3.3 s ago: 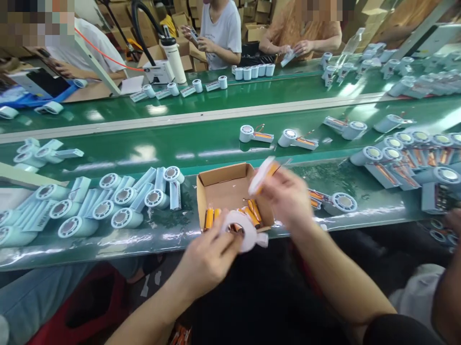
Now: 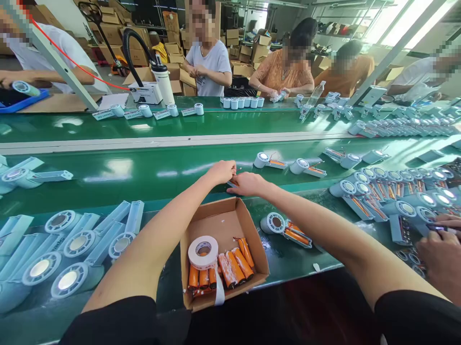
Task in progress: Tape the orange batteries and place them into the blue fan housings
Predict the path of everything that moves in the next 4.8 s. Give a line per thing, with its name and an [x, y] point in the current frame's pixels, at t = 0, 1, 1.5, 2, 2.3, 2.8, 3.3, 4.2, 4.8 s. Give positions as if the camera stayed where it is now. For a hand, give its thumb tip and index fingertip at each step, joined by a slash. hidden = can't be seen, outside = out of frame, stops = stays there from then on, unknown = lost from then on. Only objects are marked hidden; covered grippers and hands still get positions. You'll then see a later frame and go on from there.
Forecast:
white tape roll: [203, 252] [123, 269] [198, 272] [204, 265] [193, 270] [207, 290] [243, 301] [209, 230] [209, 230]
orange battery: [234, 179] [268, 163] stops
orange battery: hidden hidden hidden [215, 228] [217, 216] [241, 295] [269, 269] [289, 190] [219, 181]
blue fan housing: [230, 181] [263, 170] stops
blue fan housing: [125, 240] [125, 240] [125, 240] [125, 240] [125, 240] [125, 240] [125, 240] [204, 185] [214, 182]
left hand: [237, 171]/[232, 170] [135, 300]/[156, 276] [183, 300]/[199, 287] [193, 293]/[210, 276] [182, 296]/[201, 281] [180, 311]/[208, 303] [262, 338]/[263, 330] [182, 193]/[196, 191] [209, 175]/[210, 176]
right hand: [228, 187]/[229, 181] outside [235, 240]/[237, 234] [221, 231]/[221, 225] [222, 228]/[221, 228] [235, 303]/[221, 282] [289, 263]/[284, 240] [295, 197]/[298, 180] [219, 182]/[213, 178]

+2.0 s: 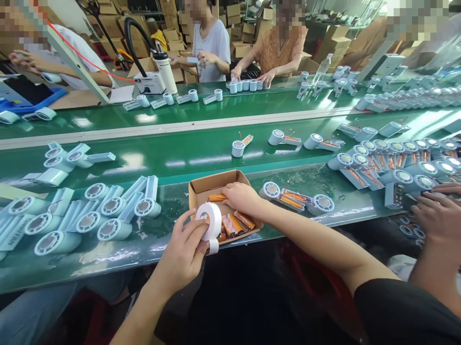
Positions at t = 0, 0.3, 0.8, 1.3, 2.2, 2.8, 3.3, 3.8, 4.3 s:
white tape roll: [208, 220] [199, 224] [211, 237] [240, 247] [212, 199] stops
orange battery: [218, 197] [218, 184] [235, 232] [259, 216] [279, 157] [221, 159] [225, 157] [229, 154] [234, 152]
blue fan housing: [148, 202] [148, 202] [148, 202] [148, 202] [207, 161] [216, 160] [216, 159] [217, 158] [225, 153]
left hand: [200, 237]/[213, 225] [192, 238]/[206, 228] [190, 245]/[211, 242] [253, 265]/[253, 259] [189, 170]/[200, 169] [212, 155]/[213, 156] [214, 151]/[217, 149] [226, 147]/[223, 147] [204, 213]/[210, 208]
right hand: [223, 200]/[223, 196] [223, 193]/[223, 195] [230, 237]/[221, 228] [273, 206]/[272, 195] [280, 157]/[284, 144] [221, 161]/[215, 157] [217, 166]/[218, 163] [222, 162]/[223, 159] [230, 159]/[225, 154]

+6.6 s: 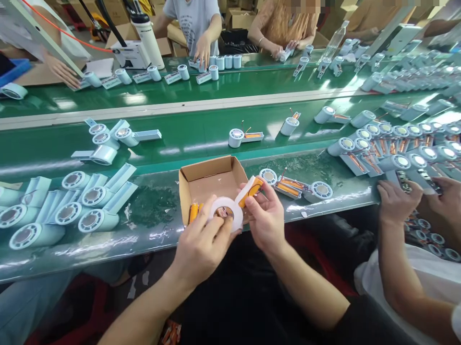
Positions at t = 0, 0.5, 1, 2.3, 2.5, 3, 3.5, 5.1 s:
white tape roll: [225, 215] [208, 191] [208, 191] [208, 191] [208, 191] [208, 191] [208, 191] [45, 230]
orange battery: [251, 193] [319, 169] hidden [220, 143] [220, 146] [228, 144] [230, 142] hidden
blue fan housing: [102, 215] [102, 215] [191, 152] [217, 144] [216, 145] [224, 141] [227, 141] [234, 135]
left hand: [231, 230]/[233, 221] [155, 202]/[155, 194] [176, 167]/[188, 161] [211, 135]/[213, 137] [212, 135]/[215, 136] [217, 134]/[219, 135] [223, 136]/[225, 132] [103, 256]/[78, 230]
right hand: [245, 193]/[251, 174] [300, 177]/[323, 156] unknown

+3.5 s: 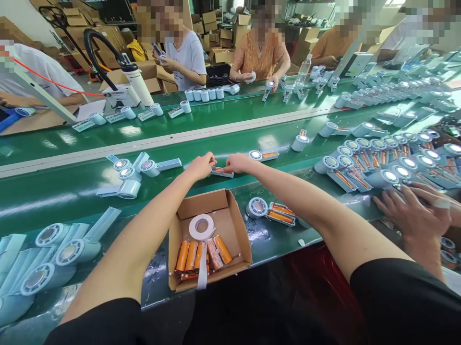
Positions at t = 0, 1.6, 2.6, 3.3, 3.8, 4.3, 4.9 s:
white tape roll: [201, 226] [1, 322] [198, 283] [209, 275] [220, 280] [127, 274] hidden
orange battery: [222, 171] hidden [254, 170] stops
orange battery: hidden hidden [217, 233] [233, 268] [246, 244] [310, 204] [335, 213]
blue fan housing: [218, 172] [224, 166] [245, 164] stops
blue fan housing: [155, 167] [155, 167] [155, 167] [155, 167] [155, 167] [155, 167] [207, 156]
left hand: [214, 166]/[216, 161] [77, 335]/[41, 319] [186, 301]/[205, 287] [191, 292]/[214, 279] [240, 289]/[234, 282] [124, 268]/[127, 257] [210, 165]/[210, 159]
right hand: [221, 172]/[227, 171] [234, 171]/[233, 170] [229, 240]/[220, 236] [234, 280]/[223, 256] [232, 265]/[245, 234] [311, 206]/[319, 185] [339, 205]/[339, 192]

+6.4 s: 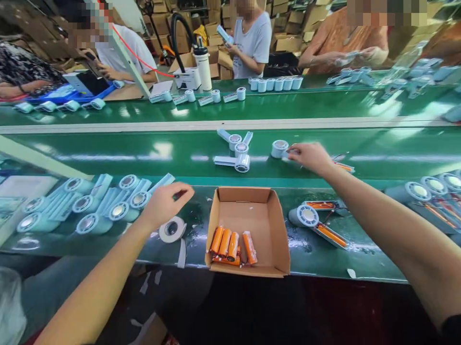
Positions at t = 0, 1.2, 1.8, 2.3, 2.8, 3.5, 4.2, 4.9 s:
white tape roll: [172, 229] [204, 252] [233, 259] [251, 266] [173, 232] stops
orange battery: [249, 247] [255, 222] [260, 255] [281, 242] [375, 244] [418, 220] [302, 151] [299, 159]
blue fan housing: [282, 149] [329, 149] stops
blue fan housing: [243, 145] [243, 145] [243, 145] [243, 145] [243, 145] [290, 153] [296, 158] [298, 155]
left hand: [195, 192]/[195, 196] [192, 264]/[205, 267] [222, 267]/[237, 264] [264, 289]/[263, 286] [192, 212]/[196, 205] [282, 158]/[281, 152] [295, 154]/[293, 149] [303, 153]/[300, 147]
right hand: [296, 132]/[292, 139] [248, 224]/[246, 215] [265, 262]/[271, 256] [283, 238]/[287, 218] [367, 248]/[391, 240] [401, 223]/[444, 219] [299, 159]/[293, 151] [298, 163]/[294, 159]

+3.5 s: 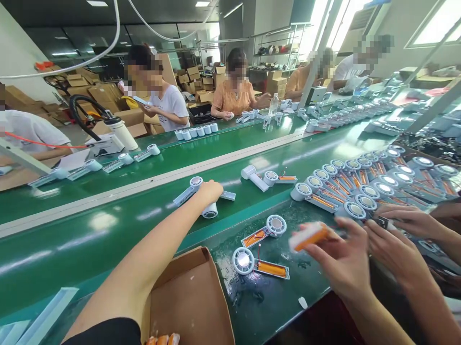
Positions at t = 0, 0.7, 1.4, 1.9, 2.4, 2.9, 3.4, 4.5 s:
orange battery: [310, 236] [228, 191] [231, 196] hidden hidden hidden hidden hidden
blue fan housing: [222, 194] [228, 197] [229, 193] [238, 184] [245, 191] stops
blue fan housing: [209, 210] [209, 210] [209, 210] [209, 210] [159, 235] [121, 286] stops
blue fan housing: [192, 187] [192, 187] [192, 187] [210, 178] [220, 213] [225, 226] [220, 237] [220, 237]
left hand: [220, 199]/[218, 193] [228, 191]/[226, 186] [236, 187]/[233, 182] [219, 184]/[215, 178] [146, 242]/[154, 237] outside outside outside
right hand: [303, 244]/[323, 226] [230, 198]/[224, 191] [232, 200]/[230, 195] [244, 186]/[242, 184] [225, 223]/[217, 208] [229, 232]/[226, 221] unknown

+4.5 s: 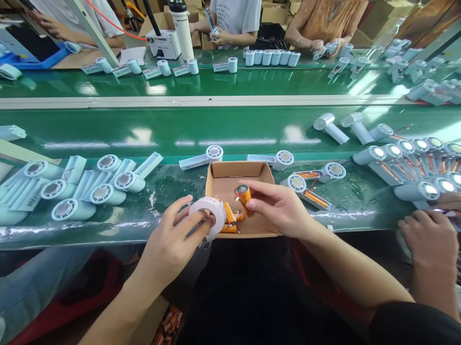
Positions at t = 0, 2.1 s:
white tape roll: [207, 218] [174, 202]
orange battery: [246, 200] [310, 131]
blue fan housing: [207, 156] [239, 141]
left hand: [196, 224]/[213, 223] [235, 147]/[235, 146]
right hand: [243, 203]/[233, 188] [291, 125]/[297, 115]

